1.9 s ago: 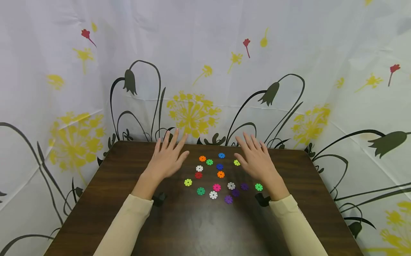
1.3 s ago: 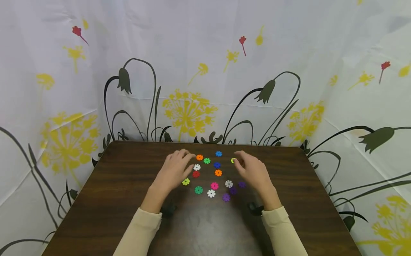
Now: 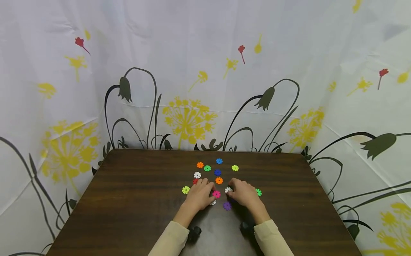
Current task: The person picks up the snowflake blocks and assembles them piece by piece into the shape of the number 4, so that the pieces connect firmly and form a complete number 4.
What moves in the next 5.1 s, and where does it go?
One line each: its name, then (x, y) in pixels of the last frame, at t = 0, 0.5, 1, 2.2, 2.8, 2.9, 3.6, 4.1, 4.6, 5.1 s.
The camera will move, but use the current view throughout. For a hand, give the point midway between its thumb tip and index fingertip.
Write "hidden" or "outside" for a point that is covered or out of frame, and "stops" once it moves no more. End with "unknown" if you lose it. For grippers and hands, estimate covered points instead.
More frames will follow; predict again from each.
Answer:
pink snowflake block: (216, 193) (218, 195) (218, 192) (205, 169) (208, 171) (208, 171) (186, 162) (188, 163) (195, 164) (199, 164)
white snowflake block: (229, 190) (227, 191) (226, 195) (212, 169) (212, 171) (212, 172) (192, 163) (194, 164) (202, 166) (205, 166)
white snowflake block: (213, 202) (213, 202) (213, 202) (213, 202) (213, 202) (213, 202) (213, 202) (210, 200) (218, 165) (217, 165)
left hand: (207, 194) (210, 194) (209, 190) (200, 170) (203, 172) (203, 172) (181, 164) (183, 165) (191, 166) (195, 166)
right hand: (220, 188) (220, 191) (218, 189) (210, 168) (210, 171) (210, 171) (202, 197) (204, 199) (212, 167) (211, 167)

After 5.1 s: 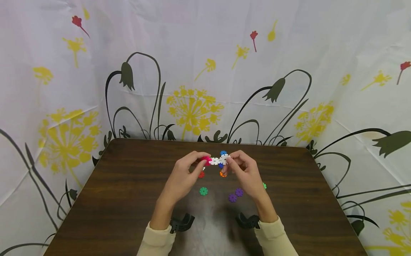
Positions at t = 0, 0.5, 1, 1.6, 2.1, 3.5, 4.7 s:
pink snowflake block: (208, 159) (213, 162) (216, 164) (203, 164) (198, 165) (205, 169) (169, 160)
white snowflake block: (215, 161) (219, 163) (222, 165) (207, 165) (202, 165) (210, 169) (174, 158)
white snowflake block: (224, 159) (227, 162) (226, 164) (215, 162) (211, 161) (219, 168) (186, 156)
purple snowflake block: (232, 198) (232, 198) (232, 198) (232, 198) (232, 200) (228, 171) (194, 155)
left hand: (202, 160) (207, 162) (212, 162) (210, 163) (205, 162) (213, 169) (178, 158)
right hand: (219, 161) (220, 166) (220, 167) (223, 195) (224, 199) (222, 171) (228, 188)

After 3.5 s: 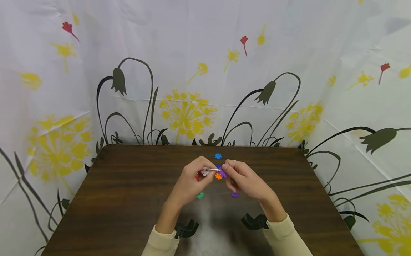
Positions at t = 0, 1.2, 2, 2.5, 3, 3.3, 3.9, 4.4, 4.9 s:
pink snowflake block: (200, 172) (163, 163) (186, 167) (196, 172) (199, 173) (201, 174) (153, 160) (160, 159) (162, 161)
white snowflake block: (205, 171) (168, 162) (190, 168) (201, 171) (204, 172) (206, 172) (158, 158) (165, 157) (166, 160)
white snowflake block: (214, 170) (177, 158) (198, 164) (212, 168) (214, 166) (216, 167) (167, 152) (173, 154) (175, 155)
purple snowflake block: (223, 172) (190, 158) (211, 165) (224, 168) (226, 167) (226, 166) (177, 150) (183, 150) (185, 151)
purple snowflake block: (235, 194) (234, 192) (230, 177) (231, 166) (231, 164) (231, 164) (183, 147) (189, 148) (192, 149)
left hand: (208, 172) (173, 161) (192, 166) (205, 170) (208, 169) (209, 169) (161, 153) (166, 153) (170, 156)
right hand: (217, 173) (224, 190) (225, 180) (226, 167) (224, 165) (223, 165) (213, 170) (212, 176) (212, 175)

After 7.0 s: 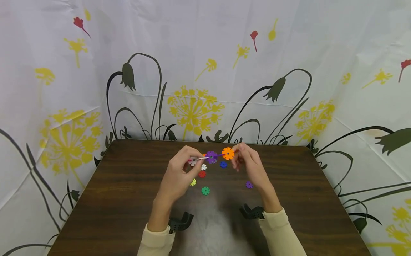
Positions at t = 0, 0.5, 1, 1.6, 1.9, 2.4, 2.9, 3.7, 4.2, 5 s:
pink snowflake block: (189, 162) (143, 156) (147, 156) (148, 155) (155, 157) (176, 161) (177, 160) (180, 164) (179, 157) (189, 158)
white snowflake block: (194, 161) (149, 155) (151, 155) (154, 155) (161, 156) (183, 160) (184, 160) (186, 163) (188, 159) (190, 151)
white snowflake block: (202, 158) (158, 149) (160, 149) (163, 149) (170, 150) (192, 155) (193, 156) (195, 160) (194, 153) (189, 146)
purple snowflake block: (211, 157) (166, 146) (169, 146) (171, 146) (178, 148) (200, 155) (200, 156) (202, 160) (201, 152) (189, 139)
purple snowflake block: (219, 155) (174, 142) (176, 142) (179, 143) (186, 145) (209, 153) (209, 153) (208, 156) (207, 149) (191, 132)
orange snowflake block: (228, 153) (182, 138) (185, 138) (186, 139) (195, 142) (219, 151) (218, 151) (216, 152) (216, 146) (194, 125)
dark blue snowflake block: (223, 164) (223, 164) (223, 164) (214, 166) (219, 149) (233, 144) (226, 146) (213, 143) (225, 139) (202, 113)
left hand: (195, 160) (153, 151) (154, 151) (157, 152) (165, 153) (185, 157) (186, 158) (188, 161) (186, 153) (179, 148)
right hand: (226, 152) (218, 165) (218, 165) (207, 168) (214, 152) (223, 145) (220, 147) (214, 145) (226, 143) (241, 184)

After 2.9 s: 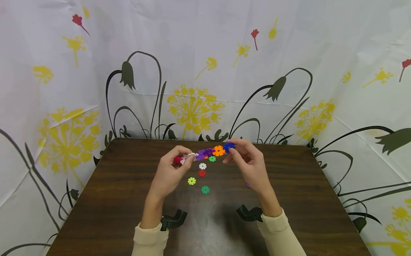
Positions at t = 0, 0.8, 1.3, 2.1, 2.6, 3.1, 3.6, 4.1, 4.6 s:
pink snowflake block: (177, 160) (180, 164) (179, 157) (189, 158) (195, 154) (210, 158) stops
white snowflake block: (184, 159) (186, 163) (188, 158) (190, 151) (194, 149) (209, 156) (209, 158) (213, 160) (213, 160)
white snowflake block: (193, 155) (195, 159) (194, 153) (189, 146) (191, 143) (207, 152) (206, 155) (212, 156) (212, 153)
purple snowflake block: (200, 155) (202, 159) (201, 152) (189, 139) (188, 137) (205, 147) (202, 152) (211, 154) (211, 149)
purple snowflake block: (209, 152) (208, 156) (207, 148) (191, 132) (185, 130) (204, 142) (198, 147) (210, 149) (210, 144)
orange snowflake block: (219, 151) (217, 152) (216, 146) (193, 125) (181, 124) (202, 137) (192, 145) (208, 147) (209, 138)
dark blue snowflake block: (229, 147) (219, 145) (226, 141) (202, 113) (186, 112) (210, 128) (195, 138) (208, 139) (205, 127)
purple snowflake block: (247, 186) (247, 186) (247, 186) (247, 186) (244, 185) (238, 157) (224, 159) (220, 159) (216, 158)
left hand: (186, 157) (188, 160) (186, 153) (179, 147) (195, 148) (208, 158) (208, 160) (205, 165) (205, 166)
right hand: (221, 147) (214, 144) (227, 143) (241, 183) (237, 185) (229, 161) (217, 160) (216, 160) (208, 159)

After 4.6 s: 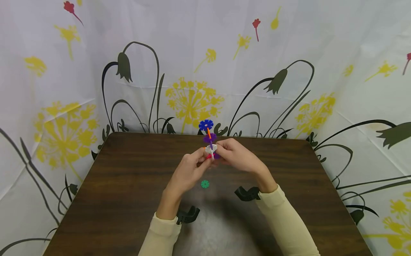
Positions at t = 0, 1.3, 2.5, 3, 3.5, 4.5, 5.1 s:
pink snowflake block: (210, 156) (207, 161) (203, 161) (204, 161) (200, 163) (202, 157) (204, 159)
white snowflake block: (213, 155) (206, 158) (204, 158) (204, 158) (201, 158) (202, 153) (206, 156)
white snowflake block: (211, 149) (204, 153) (203, 151) (205, 151) (202, 151) (203, 148) (207, 150)
purple snowflake block: (211, 144) (202, 148) (202, 145) (205, 144) (202, 145) (202, 143) (206, 144)
purple snowflake block: (210, 139) (200, 141) (201, 138) (204, 137) (203, 137) (201, 135) (206, 136)
orange snowflake block: (209, 133) (197, 136) (199, 130) (203, 129) (202, 130) (199, 128) (205, 128)
dark blue snowflake block: (206, 125) (192, 129) (195, 121) (201, 120) (201, 121) (196, 119) (204, 118)
purple snowflake block: (216, 155) (211, 157) (211, 160) (210, 160) hidden hidden (214, 164)
yellow snowflake block: hidden (239, 155) (221, 154) (216, 156) (211, 156) (217, 153) (220, 157)
light green snowflake block: (265, 179) (265, 179) (265, 179) (265, 179) (265, 179) (263, 179) (254, 164)
left hand: (204, 161) (208, 158) (206, 160) (205, 160) (204, 156) (204, 152) (206, 156)
right hand: (207, 154) (232, 155) (216, 153) (210, 155) (205, 159) (255, 177) (246, 167)

